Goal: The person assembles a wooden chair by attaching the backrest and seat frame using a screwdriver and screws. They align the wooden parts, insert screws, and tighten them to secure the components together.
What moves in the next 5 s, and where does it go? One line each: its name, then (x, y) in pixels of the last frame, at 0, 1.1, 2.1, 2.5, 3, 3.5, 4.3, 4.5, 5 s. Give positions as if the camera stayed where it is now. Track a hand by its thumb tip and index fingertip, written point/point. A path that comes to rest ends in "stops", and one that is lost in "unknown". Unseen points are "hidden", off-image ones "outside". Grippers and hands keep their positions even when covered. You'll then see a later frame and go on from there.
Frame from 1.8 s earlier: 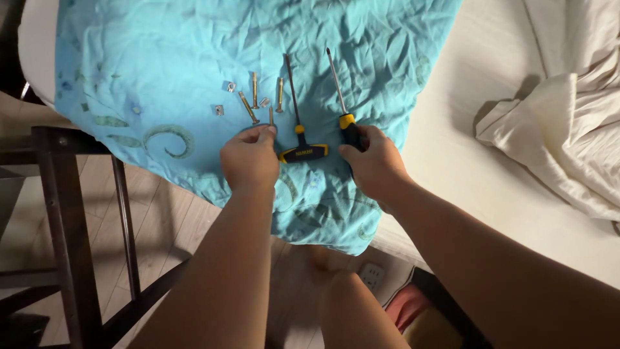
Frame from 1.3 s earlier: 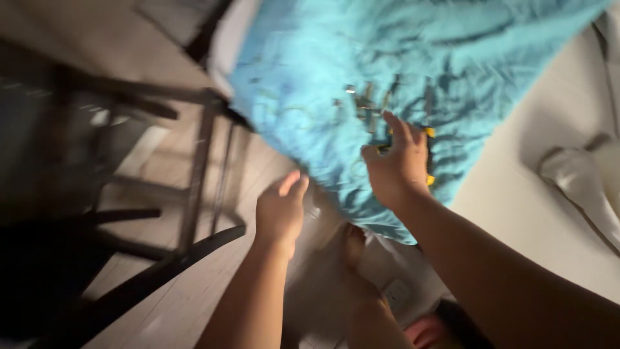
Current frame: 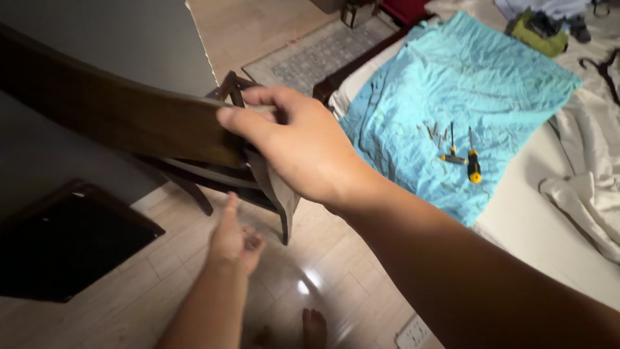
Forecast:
curved wooden backrest slat: (111, 111) (103, 127) (115, 134) (106, 132) (120, 135) (116, 133) (112, 134) (107, 130) (107, 131)
left hand: (234, 196)/(241, 213) (264, 198)/(265, 199) (253, 141)/(272, 174) (250, 139)/(268, 165) (256, 147)/(269, 163) (254, 145)/(265, 160) (262, 144)/(272, 174) (259, 142)/(270, 164) (256, 155)/(266, 164)
right hand: (232, 122)/(246, 113) (249, 157)/(252, 154) (261, 194)/(270, 170) (259, 197)/(269, 176) (259, 198)/(272, 189) (257, 197)/(270, 187) (259, 198)/(272, 170) (262, 201)/(271, 171) (265, 201)/(271, 171)

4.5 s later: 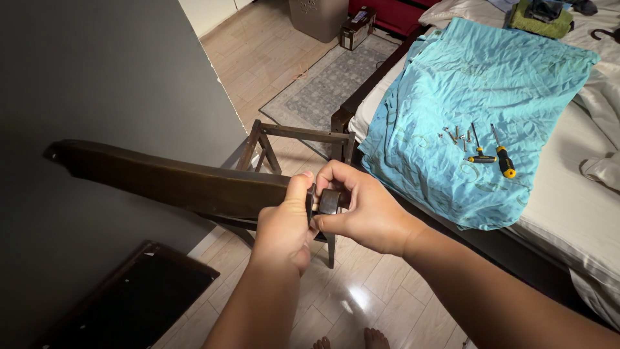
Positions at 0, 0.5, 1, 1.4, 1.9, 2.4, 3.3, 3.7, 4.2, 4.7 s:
curved wooden backrest slat: (179, 185) (179, 186) (178, 185) (188, 184) (197, 194) (242, 211) (358, 140) (406, 173) (445, 142) (437, 96)
left hand: (304, 173)/(314, 190) (303, 185)/(311, 191) (301, 192)/(300, 189) (301, 191)/(303, 189) (305, 224)/(297, 213) (340, 300)/(329, 315) (322, 257)/(330, 225) (384, 292)/(394, 253) (427, 222)/(420, 205) (433, 151)/(423, 147)
right hand: (318, 225)/(322, 197) (321, 225)/(321, 198) (326, 222)/(316, 202) (320, 227)/(311, 202) (318, 178)/(300, 187) (296, 219)/(291, 207) (372, 203)/(357, 170) (433, 220)/(404, 195) (473, 210)/(449, 189) (462, 152)/(451, 147)

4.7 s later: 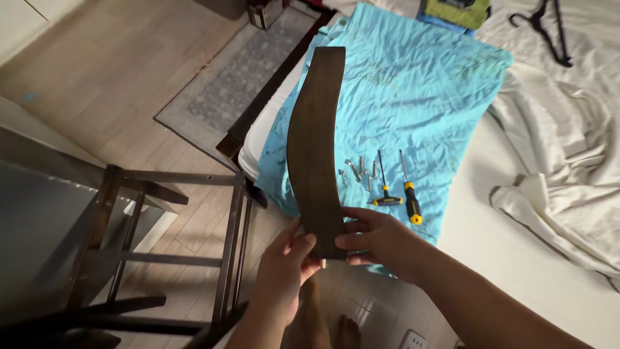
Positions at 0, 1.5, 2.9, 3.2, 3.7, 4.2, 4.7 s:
curved wooden backrest slat: (313, 150) (309, 119) stops
left hand: (308, 239)/(305, 219) (276, 292)/(272, 279) outside outside outside outside outside
right hand: (341, 243)/(339, 215) (280, 227)/(257, 220) outside outside outside outside outside

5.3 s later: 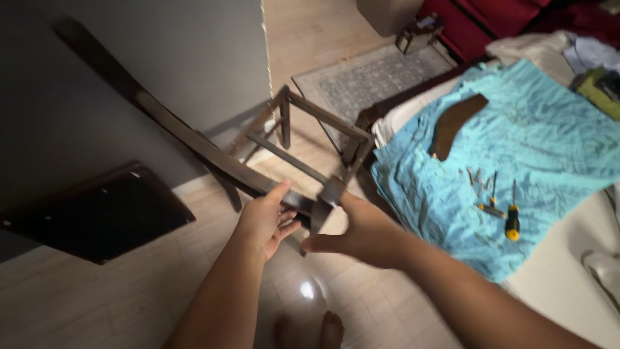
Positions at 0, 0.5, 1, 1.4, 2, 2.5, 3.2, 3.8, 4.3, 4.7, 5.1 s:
left hand: (286, 182)/(289, 195) (170, 166)/(165, 155) (175, 165)/(186, 144) (160, 168)/(180, 139) (203, 159)/(219, 161) (293, 190)/(305, 199) (303, 168)/(315, 185) (325, 176)/(328, 193) (336, 193)/(343, 196) (307, 194)/(315, 196) (284, 226)/(289, 223)
right hand: (309, 239)/(314, 202) (181, 166)/(198, 141) (165, 140)/(168, 122) (177, 138)/(178, 115) (242, 174)/(234, 171) (321, 164)/(307, 195) (368, 218)/(341, 206) (339, 226)/(359, 199) (340, 211)/(360, 189) (334, 231)/(341, 194) (316, 236)/(318, 203)

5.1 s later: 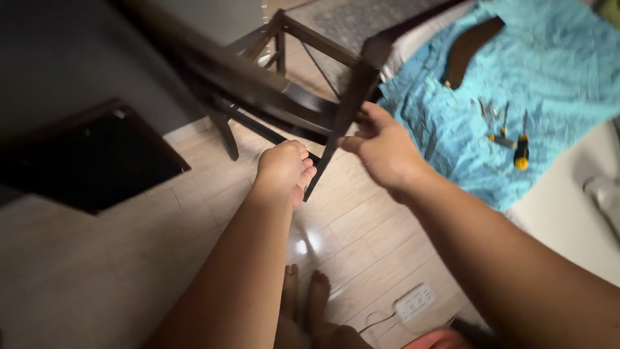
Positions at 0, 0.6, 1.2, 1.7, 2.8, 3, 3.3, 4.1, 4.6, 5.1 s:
black and yellow screwdriver: (523, 140) (523, 140) (523, 140) (523, 140) (523, 140) (523, 140) (523, 140) (523, 140) (523, 140) (537, 148)
left hand: (301, 144)/(306, 144) (300, 133)/(305, 136) (304, 134)/(306, 150) (307, 127)/(316, 138) (270, 72)/(273, 99) (291, 125)/(304, 135) (341, 170)/(348, 167) (505, 149)/(501, 149) (496, 163)/(492, 160) (495, 159)/(487, 160)
right hand: (344, 146)/(345, 108) (320, 150)/(330, 132) (300, 164)/(309, 151) (303, 155)/(311, 146) (334, 136)/(347, 95) (350, 128)/(362, 97) (356, 140)/(353, 120) (572, 154)/(552, 148) (536, 178)/(523, 173) (511, 174)/(515, 177)

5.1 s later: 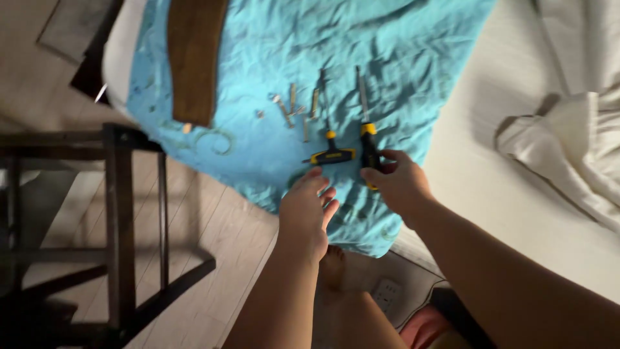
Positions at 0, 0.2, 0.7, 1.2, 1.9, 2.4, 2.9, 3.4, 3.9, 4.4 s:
black and yellow screwdriver: (368, 131) (372, 131) (343, 133) (343, 133) (343, 133) (343, 133) (343, 133) hidden hidden hidden
black and yellow T-handle hex key: (331, 145) (331, 145) (331, 145) (334, 157) (229, 297) outside (187, 321) (196, 270) (206, 269) (214, 264)
left hand: (319, 181)/(319, 171) (300, 188)/(303, 176) (301, 187)/(306, 173) (296, 186)/(300, 176) (196, 291)/(216, 271) outside outside (105, 316)/(72, 321) (138, 291)/(108, 293) (136, 292)/(107, 293)
right hand: (362, 171)/(381, 153) (370, 168)/(374, 158) (370, 159)/(384, 129) (330, 181)/(333, 127) (209, 308)/(219, 290) outside (171, 332)/(176, 318) (189, 281)/(177, 268) (191, 282)/(180, 267) (200, 274)/(189, 261)

